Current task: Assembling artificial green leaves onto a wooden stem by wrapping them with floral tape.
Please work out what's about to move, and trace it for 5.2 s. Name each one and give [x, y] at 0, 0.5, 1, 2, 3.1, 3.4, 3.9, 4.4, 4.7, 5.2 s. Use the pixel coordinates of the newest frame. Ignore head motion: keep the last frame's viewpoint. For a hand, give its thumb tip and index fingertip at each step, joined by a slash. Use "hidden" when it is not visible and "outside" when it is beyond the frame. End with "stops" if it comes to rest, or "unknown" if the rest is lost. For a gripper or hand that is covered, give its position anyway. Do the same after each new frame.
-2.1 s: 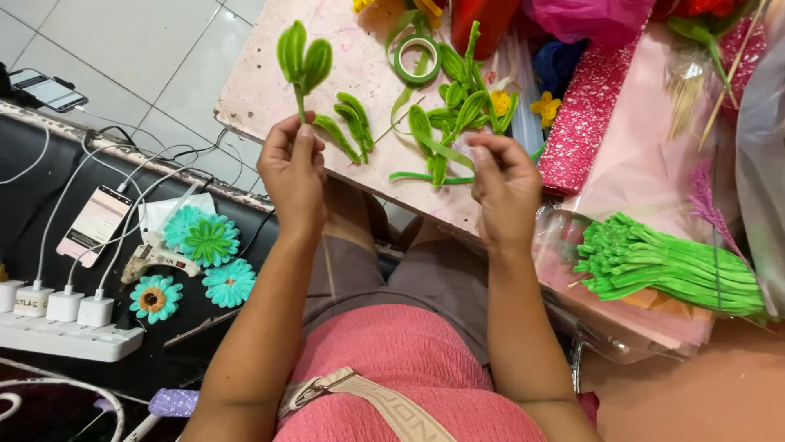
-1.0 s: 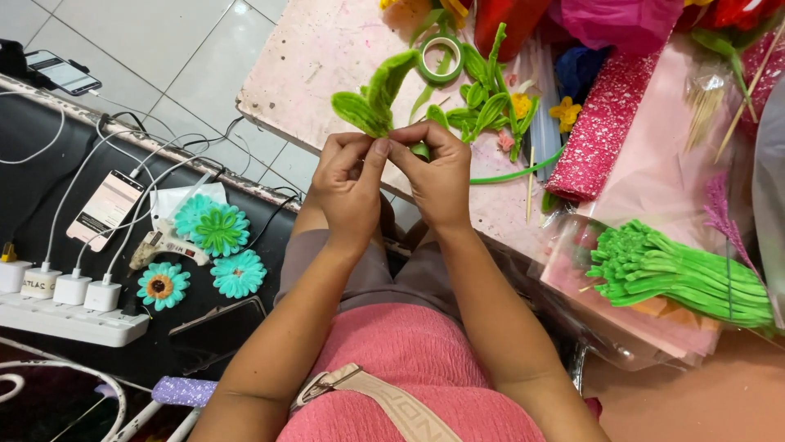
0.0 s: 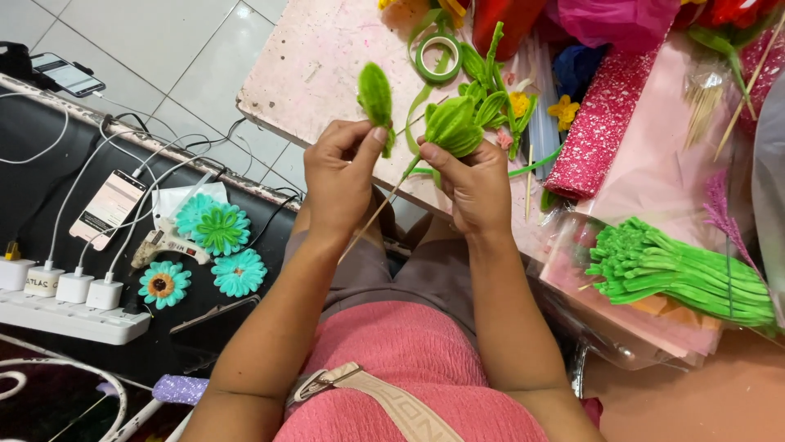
wooden stem with green leaves: [439, 138] [440, 136] [405, 125] [406, 122] [431, 141] [430, 144] [439, 146] [447, 158] [445, 156] [452, 152]
green pipe-cleaner leaf: [375, 96] [409, 122] [385, 114] [378, 109] [428, 124] [430, 125] [432, 129] [433, 132] [429, 132] hidden
left hand: [379, 129]/[385, 127] [406, 162]/[405, 155] [394, 150]/[393, 146] [387, 153]/[384, 141] [390, 164]/[391, 137] [395, 159]/[398, 162] [408, 159]/[412, 151] [415, 183]/[419, 182] [418, 182]/[423, 189] [422, 191]/[428, 205]
right hand: [422, 145]/[428, 139] [421, 143]/[433, 128] [442, 163]/[468, 125] [421, 172]/[458, 120] [405, 160]/[417, 162] [410, 153]/[410, 167] [419, 161]/[420, 165] [429, 179]/[431, 178] [421, 173]/[427, 174] [435, 187]/[435, 182]

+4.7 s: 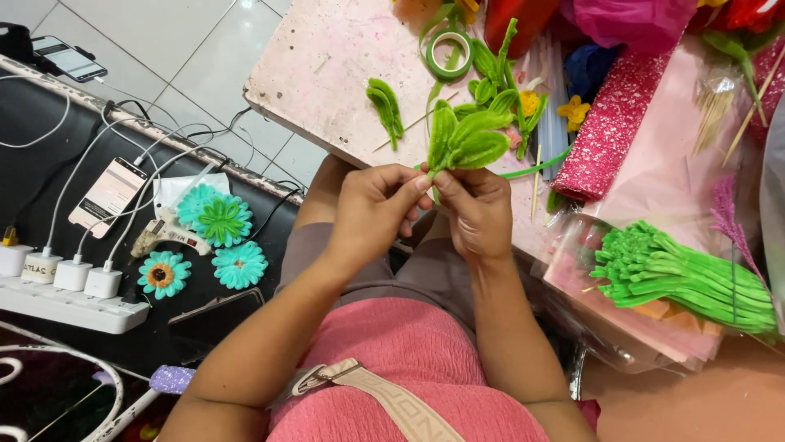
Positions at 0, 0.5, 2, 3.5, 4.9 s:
wooden stem with green leaves: [456, 153] [464, 149] [469, 139] [485, 134] [483, 127]
left hand: [428, 179]/[433, 186] [433, 188]/[439, 202] [448, 172]/[448, 173] [450, 172]/[452, 163] [447, 177]/[438, 168]
right hand: [432, 170]/[438, 170] [445, 184]/[445, 179] [462, 160]/[464, 166] [460, 159]/[459, 165] [463, 158]/[466, 162]

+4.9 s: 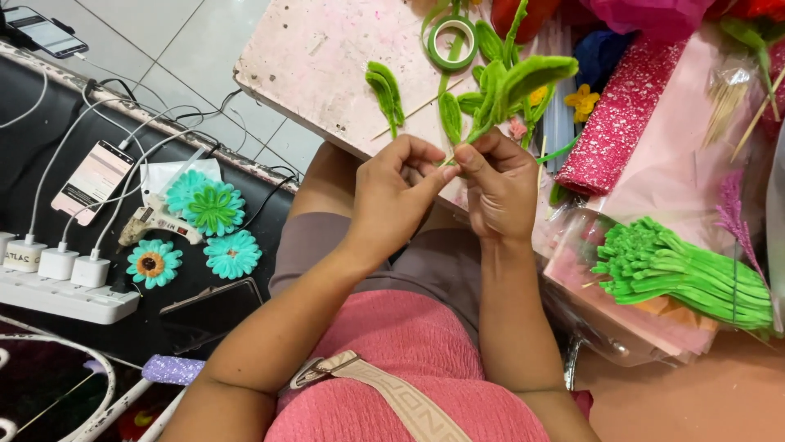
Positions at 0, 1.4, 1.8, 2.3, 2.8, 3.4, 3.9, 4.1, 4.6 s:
wooden stem with green leaves: [488, 115] [486, 107] [477, 109] [479, 106] [460, 88] [457, 87] [456, 83] [454, 83] [446, 84]
green pipe-cleaner leaf: hidden hidden hidden hidden [443, 88] [429, 70] [428, 66] [426, 71] [417, 67]
left hand: [450, 168]/[440, 159] [439, 158]/[442, 158] [439, 155]/[438, 156] [440, 156]/[426, 138] [458, 106]/[434, 107] [442, 102]/[439, 122] [438, 100]/[436, 98] [450, 104]/[433, 100] [434, 95]/[423, 111]
right hand: [465, 148]/[468, 152] [450, 148]/[451, 150] [445, 145]/[443, 137] [441, 143]/[448, 143] [440, 134]/[443, 143] [442, 131]/[437, 137] [439, 127]/[435, 137] [434, 128]/[433, 136] [436, 122]/[438, 118]

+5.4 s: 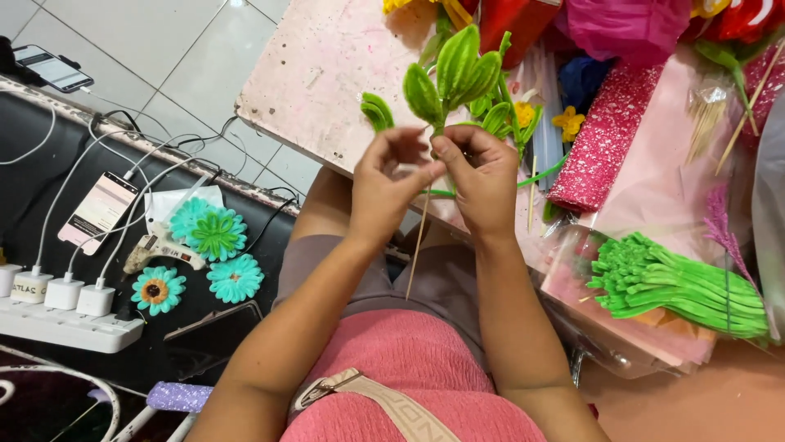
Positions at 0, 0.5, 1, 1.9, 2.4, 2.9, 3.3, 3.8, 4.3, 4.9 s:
wooden stem with green leaves: [446, 103] [448, 100] [467, 118] [456, 99] [458, 104] [447, 101] [439, 105] [402, 97] [326, 94] [356, 104]
green pipe-cleaner leaf: [422, 93] [429, 74] [433, 73] [440, 73] [452, 56] [444, 82] [419, 82] [430, 83] [324, 71] [335, 83]
green pipe-cleaner leaf: [373, 114] [373, 114] [373, 114] [373, 114] [373, 114] [373, 114] [373, 114] [373, 114] [373, 114] [433, 76]
left hand: [446, 166]/[419, 131] [425, 157]/[424, 150] [431, 168]/[444, 177] [422, 158]/[438, 171] [423, 161]/[427, 174] [424, 151]/[412, 152] [419, 153]/[408, 153] [385, 138]/[386, 136] [318, 137]/[331, 146] [350, 136]/[360, 145]
right hand: [438, 135]/[441, 134] [436, 142]/[437, 133] [444, 158]/[445, 154] [430, 155]/[425, 150] [428, 156]/[432, 163] [417, 153]/[424, 153] [420, 151]/[417, 159] [480, 131]/[466, 120] [445, 114]/[448, 110] [427, 108]/[444, 101]

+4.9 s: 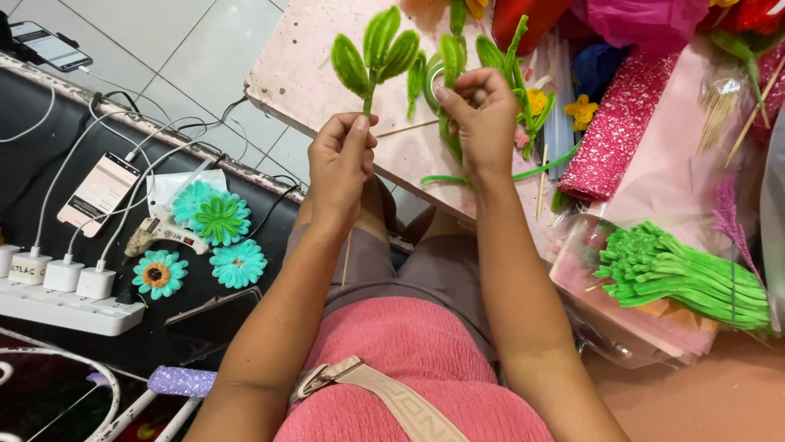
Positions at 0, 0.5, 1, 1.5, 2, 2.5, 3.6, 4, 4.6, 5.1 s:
wooden stem with green leaves: [370, 86] [420, 86] [423, 90] [432, 94] [425, 95] [363, 87] [326, 86] [333, 72] [445, 51] [358, 34]
green pipe-cleaner leaf: [350, 64] [404, 67] [405, 69] [422, 80] [406, 81] [345, 72] [300, 74] [307, 56] hidden hidden
green pipe-cleaner leaf: [451, 58] [464, 87] [452, 94] [453, 104] [447, 108] [384, 96] [350, 90] [350, 65] hidden hidden
roll of green floral tape: [440, 86] [440, 86] [440, 86] [440, 86] [440, 86] [440, 86] [440, 86] [436, 75] [545, 197] [661, 278]
left hand: [363, 119]/[373, 128] [411, 116]/[406, 102] [413, 119]/[407, 103] [421, 127]/[415, 111] [414, 126]/[414, 118] [360, 122]/[357, 116] [334, 120]/[333, 115] [339, 105]/[343, 102] [442, 64]/[456, 62] [351, 6]/[362, 5]
right hand: [440, 94]/[458, 86] [434, 97]/[440, 94] [426, 105]/[433, 108] [430, 114]/[436, 120] [426, 120]/[434, 129] [531, 97]/[533, 88] [497, 33]/[488, 28] [448, 112]/[450, 99] [525, 179]/[515, 159] [641, 288]/[634, 263]

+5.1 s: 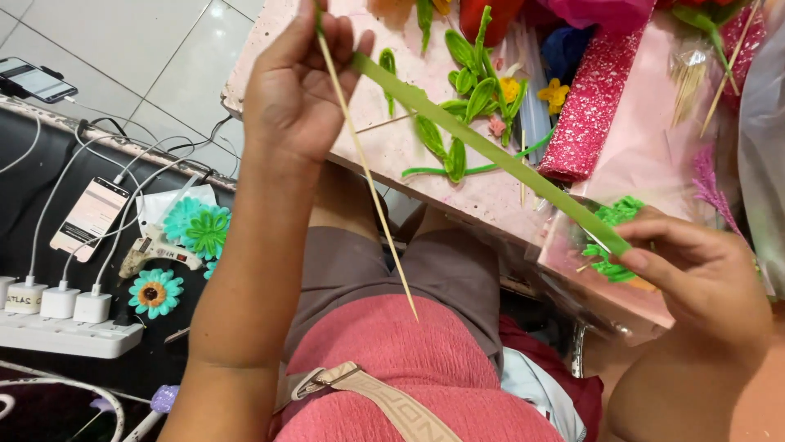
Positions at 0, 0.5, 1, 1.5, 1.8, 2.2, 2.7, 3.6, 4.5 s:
wooden stem with green leaves: [321, 34] [213, 31] [119, 92] [317, 128] [332, 121] [313, 115] [321, 109] [408, 131] [430, 140]
green pipe-cleaner leaf: hidden hidden hidden [266, 101] [290, 95] [271, 86] [288, 81] [394, 95] [418, 108]
green pipe-cleaner leaf: hidden hidden hidden [356, 147] [370, 124] [346, 102] [354, 99] [432, 134] [451, 154]
roll of green floral tape: [640, 246] [667, 279] [504, 184] stops
left hand: [311, 8]/[323, 6] [213, 32]/[223, 29] [119, 103]/[137, 93] [323, 178]/[331, 167] [338, 159]/[342, 152] [321, 147]/[320, 140] [326, 137]/[327, 132] [393, 156]/[391, 145] [402, 157]/[384, 148]
right hand: [625, 260]/[617, 236] [654, 285]/[642, 267] [485, 203]/[495, 188] [342, 191]/[351, 143] [356, 179]/[359, 168] [365, 181]/[368, 174] [403, 172]/[402, 166] [406, 153]/[416, 161] [411, 166]/[420, 162]

